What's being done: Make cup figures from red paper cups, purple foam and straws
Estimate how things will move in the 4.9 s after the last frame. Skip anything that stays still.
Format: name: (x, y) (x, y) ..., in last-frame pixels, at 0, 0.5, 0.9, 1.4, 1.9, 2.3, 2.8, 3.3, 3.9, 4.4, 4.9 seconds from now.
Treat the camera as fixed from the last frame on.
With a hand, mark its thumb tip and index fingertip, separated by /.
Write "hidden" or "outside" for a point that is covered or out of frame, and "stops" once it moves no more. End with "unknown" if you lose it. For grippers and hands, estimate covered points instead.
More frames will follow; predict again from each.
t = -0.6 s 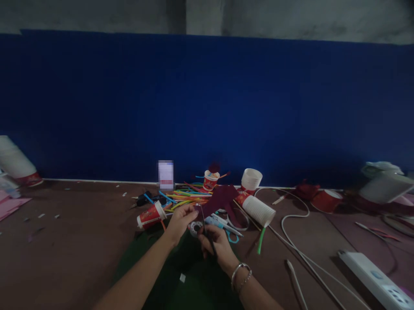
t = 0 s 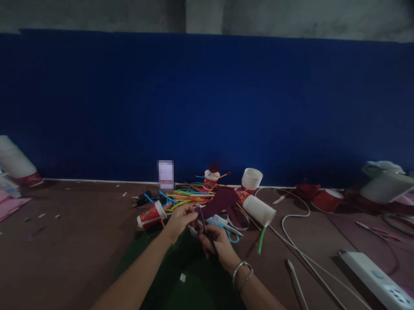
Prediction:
black-handled scissors: (205, 229) (205, 231) (205, 231) (204, 232) (225, 223) (223, 220) (218, 224) (206, 230) stops
purple foam strip: (219, 202) (220, 206) (219, 211) (219, 215) (218, 213) (216, 213) (191, 200) (190, 210) stops
left hand: (200, 213)/(194, 216) (199, 215)/(191, 216) (198, 218)/(192, 218) (195, 220)/(190, 219) (204, 226)/(198, 227) (201, 247)/(207, 241) (197, 207)/(194, 213) (199, 211)/(201, 220) (199, 211)/(202, 217) stops
right hand: (197, 234)/(200, 238) (196, 237)/(199, 238) (197, 237)/(199, 240) (195, 239)/(200, 244) (213, 221)/(217, 217) (212, 223)/(215, 216) (207, 225)/(208, 216) (195, 237)/(197, 236) (197, 234)/(199, 234) stops

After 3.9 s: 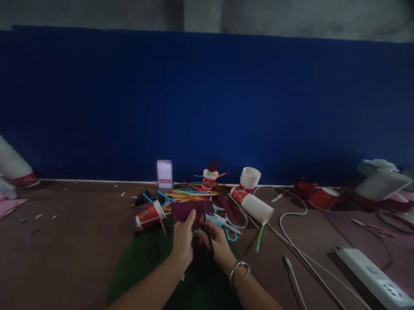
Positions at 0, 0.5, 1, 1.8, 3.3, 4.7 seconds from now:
black-handled scissors: (207, 228) (206, 228) (206, 227) (218, 218) (210, 226) (210, 226)
left hand: (197, 210)/(201, 216) (197, 210)/(200, 215) (197, 210)/(200, 214) (204, 215)/(202, 216) stops
right hand: (196, 233)/(197, 233) (195, 232)/(199, 234) (195, 230)/(200, 234) (208, 220)/(210, 226) (198, 230)/(203, 233) (199, 228)/(204, 232)

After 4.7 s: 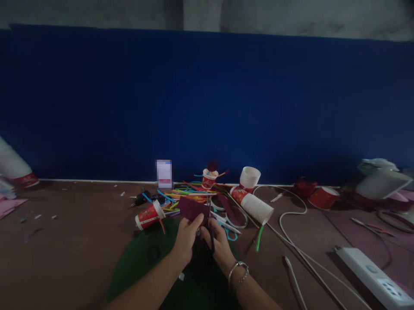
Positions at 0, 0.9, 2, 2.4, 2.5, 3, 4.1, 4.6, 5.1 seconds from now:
purple foam strip: (193, 209) (193, 205) (195, 203) (195, 201) (196, 201) (197, 200) (202, 200) (202, 200) (207, 201)

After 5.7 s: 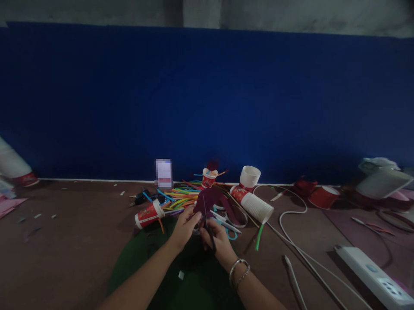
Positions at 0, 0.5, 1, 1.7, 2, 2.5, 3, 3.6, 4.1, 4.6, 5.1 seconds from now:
purple foam strip: (208, 201) (209, 203) (211, 206) (211, 209) (210, 209) (203, 212) stops
left hand: (203, 213)/(204, 213) (200, 211)/(201, 216) (201, 213)/(204, 210) (202, 212)/(204, 211) (200, 212)/(202, 214) (194, 211)/(199, 210) (204, 221)/(202, 223) (200, 212)/(198, 217) stops
right hand: (197, 229)/(201, 232) (197, 230)/(200, 232) (197, 229)/(200, 229) (196, 230)/(199, 230) (196, 230)/(198, 232) (198, 228)/(199, 226) (205, 221)/(207, 226) (196, 232)/(201, 233) stops

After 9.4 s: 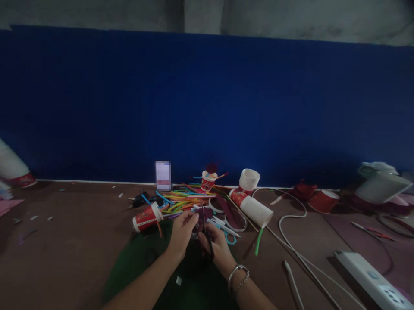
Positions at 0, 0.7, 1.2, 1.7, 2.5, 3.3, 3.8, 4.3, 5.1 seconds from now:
black-handled scissors: (206, 231) (206, 231) (206, 232) (205, 232) (204, 232) (226, 220) (219, 224) stops
left hand: (200, 214)/(198, 220) (199, 213)/(198, 219) (199, 212)/(198, 219) (198, 214)/(198, 217) (196, 213)/(195, 218) (196, 245)/(196, 248) (193, 217)/(191, 216) (183, 213)/(185, 212) (190, 227)/(190, 224)
right hand: (196, 234)/(200, 236) (195, 234)/(199, 236) (195, 234)/(199, 237) (195, 234)/(198, 236) (194, 237)/(197, 237) (217, 216)/(218, 221) (211, 218)/(212, 220) (215, 216)/(217, 216) (214, 218)/(216, 217)

